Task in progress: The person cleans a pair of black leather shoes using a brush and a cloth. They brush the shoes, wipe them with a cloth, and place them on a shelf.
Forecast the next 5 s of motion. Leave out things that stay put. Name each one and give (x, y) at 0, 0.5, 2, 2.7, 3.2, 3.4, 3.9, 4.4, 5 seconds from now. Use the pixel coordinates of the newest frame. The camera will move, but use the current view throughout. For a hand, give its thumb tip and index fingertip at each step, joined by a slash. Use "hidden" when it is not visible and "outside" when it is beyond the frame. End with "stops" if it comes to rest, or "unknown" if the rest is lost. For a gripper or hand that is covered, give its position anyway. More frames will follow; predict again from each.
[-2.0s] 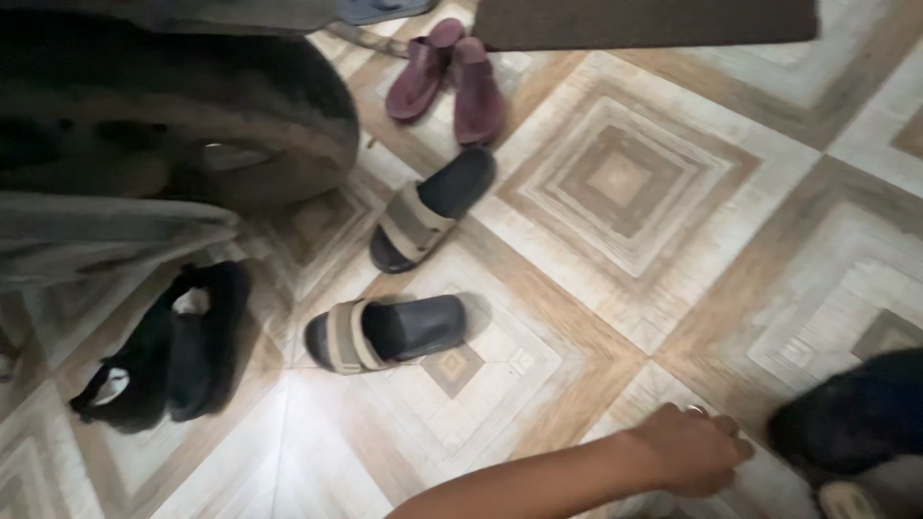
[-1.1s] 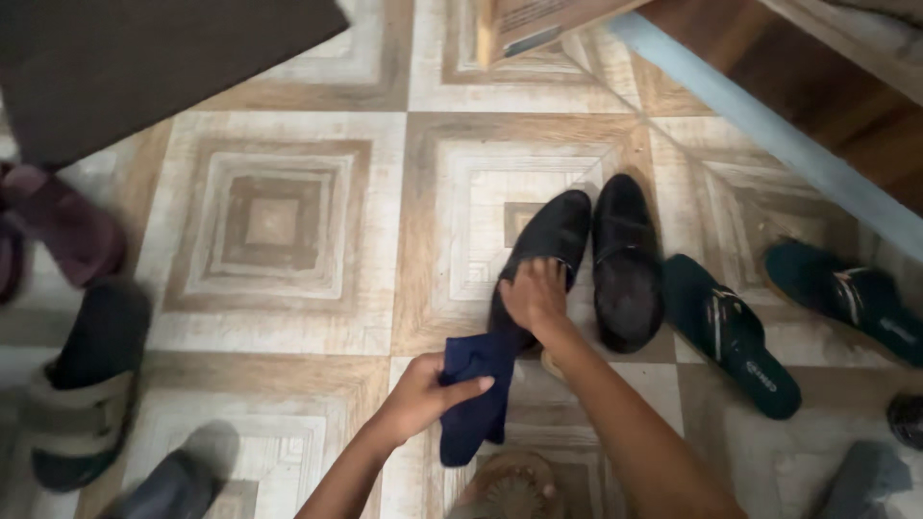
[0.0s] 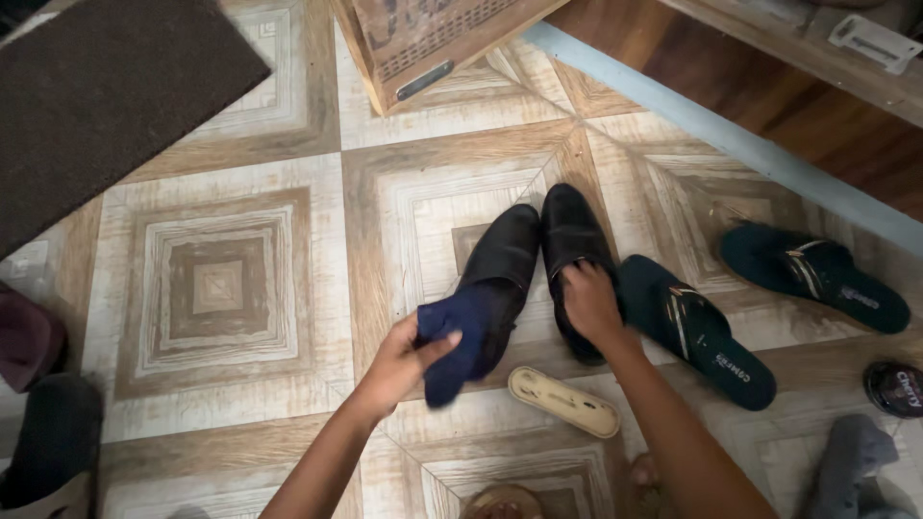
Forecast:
navy blue cloth: (453, 340) (503, 327) hidden hidden hidden hidden hidden hidden hidden
left hand: (458, 339)/(462, 319) (463, 332)/(469, 300) (662, 107)/(702, 68) unknown
right hand: (571, 286)/(564, 275) (527, 324)/(522, 310) (716, 178)/(689, 173) unknown

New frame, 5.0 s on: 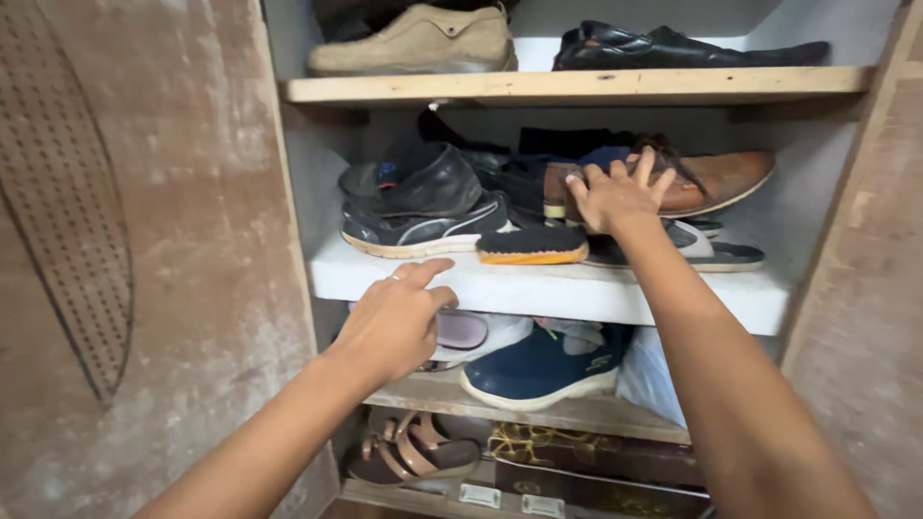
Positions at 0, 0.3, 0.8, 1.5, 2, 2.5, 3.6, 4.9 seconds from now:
left hand: (422, 322)/(448, 306) (435, 434)/(468, 414) outside outside outside outside outside outside
right hand: (574, 184)/(589, 173) (586, 336)/(592, 306) outside outside outside outside outside outside

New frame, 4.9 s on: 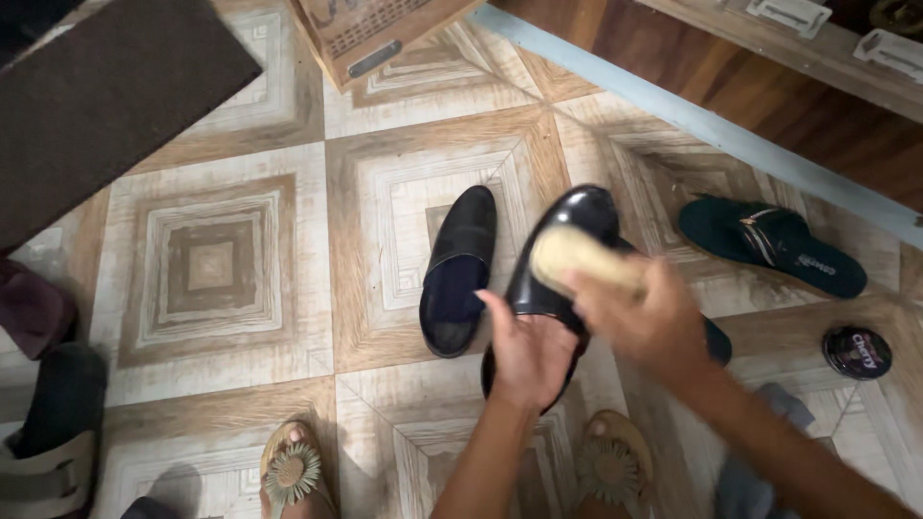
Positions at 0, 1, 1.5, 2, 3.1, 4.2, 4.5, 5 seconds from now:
black leather slip-on shoe: (555, 281) (545, 337) (549, 331) (542, 297) (575, 250) (565, 249) (514, 231) (507, 224)
wooden shoe brush: (588, 267) (557, 298) (547, 310) (607, 258) (603, 267) (597, 177) (598, 283) (613, 287)
left hand: (486, 293)/(562, 266) (636, 345)/(633, 291) (639, 321)/(637, 286) (623, 312)/(627, 273) (561, 285)/(597, 252) (529, 235)/(565, 211) (457, 229)/(483, 197) (447, 223)/(468, 194)
right hand: (586, 301)/(578, 269) (590, 316)/(548, 307) (575, 332)/(534, 329) (629, 285)/(590, 276) (603, 302)/(591, 270) (588, 224)/(586, 178) (595, 315)/(603, 268) (614, 317)/(612, 274)

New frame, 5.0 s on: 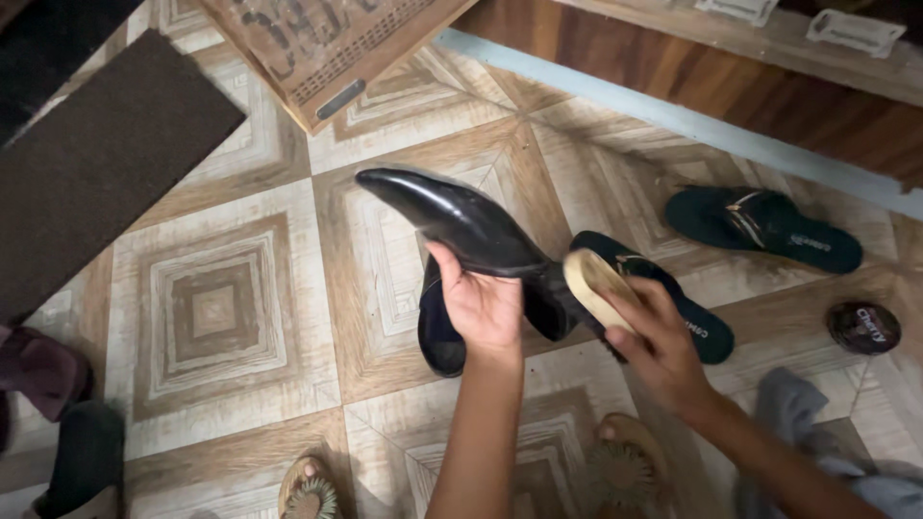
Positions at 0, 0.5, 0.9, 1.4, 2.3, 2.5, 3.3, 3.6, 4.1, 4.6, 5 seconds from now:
black leather slip-on shoe: (483, 242) (510, 253) (519, 270) (514, 270) (531, 272) (529, 271) (519, 271) (526, 274) (526, 268) (536, 258) (541, 254)
wooden shoe brush: (603, 293) (605, 269) (591, 265) (581, 260) (593, 238) (594, 260) (584, 283) (592, 237) (604, 260) (582, 284) (584, 286)
left hand: (432, 245)/(448, 216) (467, 255)/(491, 222) (477, 267)/(501, 237) (476, 267)/(499, 239) (491, 263)/(520, 237) (496, 262)/(525, 235) (483, 266)/(514, 241) (489, 267)/(516, 241) (454, 274)/(516, 235) (452, 284)/(557, 245) (463, 285)/(565, 249)
right hand: (601, 324)/(596, 282) (594, 299)/(588, 257) (588, 304)/(577, 266) (587, 293)/(572, 259) (598, 277)/(583, 245) (599, 299)/(585, 270) (585, 317)/(574, 283) (594, 275)/(587, 241) (593, 294)/(588, 256) (586, 316)/(570, 280) (587, 320)/(573, 282)

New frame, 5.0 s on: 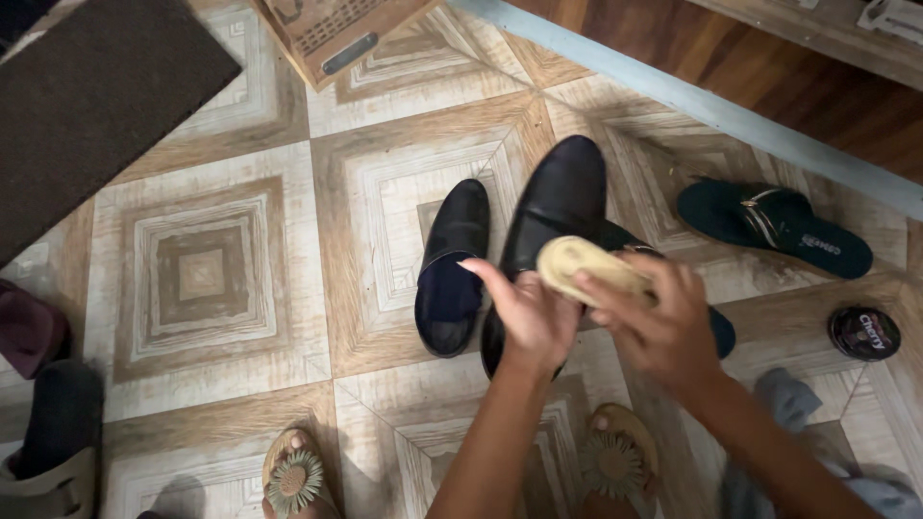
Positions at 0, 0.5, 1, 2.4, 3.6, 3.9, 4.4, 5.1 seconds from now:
black leather slip-on shoe: (548, 238) (558, 260) (561, 267) (544, 307) (570, 274) (545, 245) (498, 229) (484, 228)
wooden shoe brush: (594, 274) (586, 243) (608, 186) (587, 279) (654, 217) (610, 275) (599, 328) (593, 320)
left hand: (465, 267)/(574, 234) (489, 271)/(589, 273) (493, 274)/(574, 234) (631, 327)/(629, 282) (538, 246)/(588, 231) (492, 236)/(535, 209) (461, 226)/(480, 198) (441, 224)/(460, 196)
right hand: (594, 310)/(582, 269) (591, 290)/(582, 252) (601, 236)/(596, 196) (605, 314)/(568, 305) (642, 263)/(634, 222) (606, 315)/(599, 272) (600, 363)/(590, 333) (594, 358)/(584, 323)

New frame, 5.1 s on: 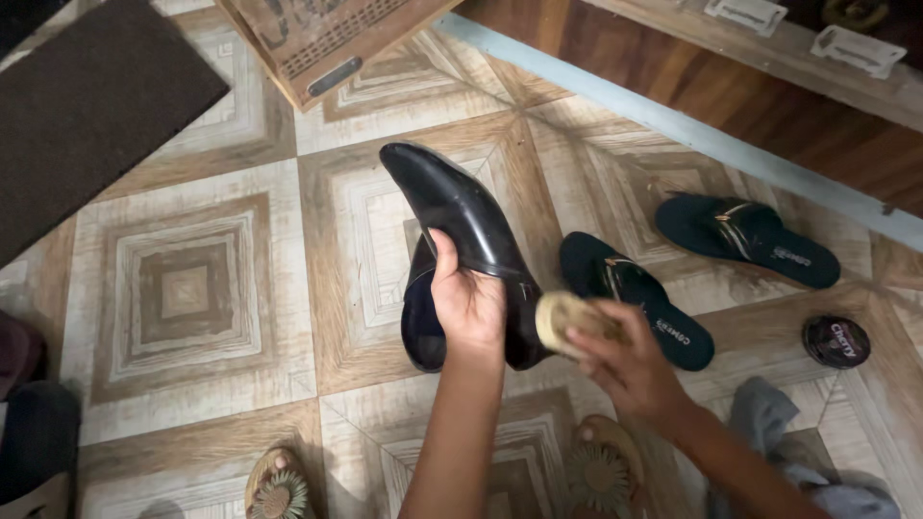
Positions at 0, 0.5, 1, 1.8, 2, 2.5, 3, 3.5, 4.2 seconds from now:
black leather slip-on shoe: (473, 238) (519, 250) (535, 262) (524, 259) (527, 262) (529, 265) (539, 269) (532, 273) (547, 274)
wooden shoe brush: (578, 326) (606, 320) (607, 324) (615, 296) (608, 299) (630, 274) (612, 299) (602, 298) (622, 289)
left hand: (431, 235)/(450, 207) (481, 239)/(515, 214) (448, 262)/(540, 230) (459, 253)/(514, 222) (484, 251)/(518, 226) (542, 284)/(534, 250) (526, 269)/(540, 253) (516, 264)/(533, 246) (536, 271)/(551, 252)
right hand: (580, 363)/(569, 329) (598, 354)/(595, 323) (608, 345)/(598, 323) (608, 333)/(603, 304) (600, 334)/(595, 308) (618, 311)/(636, 271) (611, 336)/(606, 297) (592, 337)/(598, 295) (604, 325)/(617, 281)

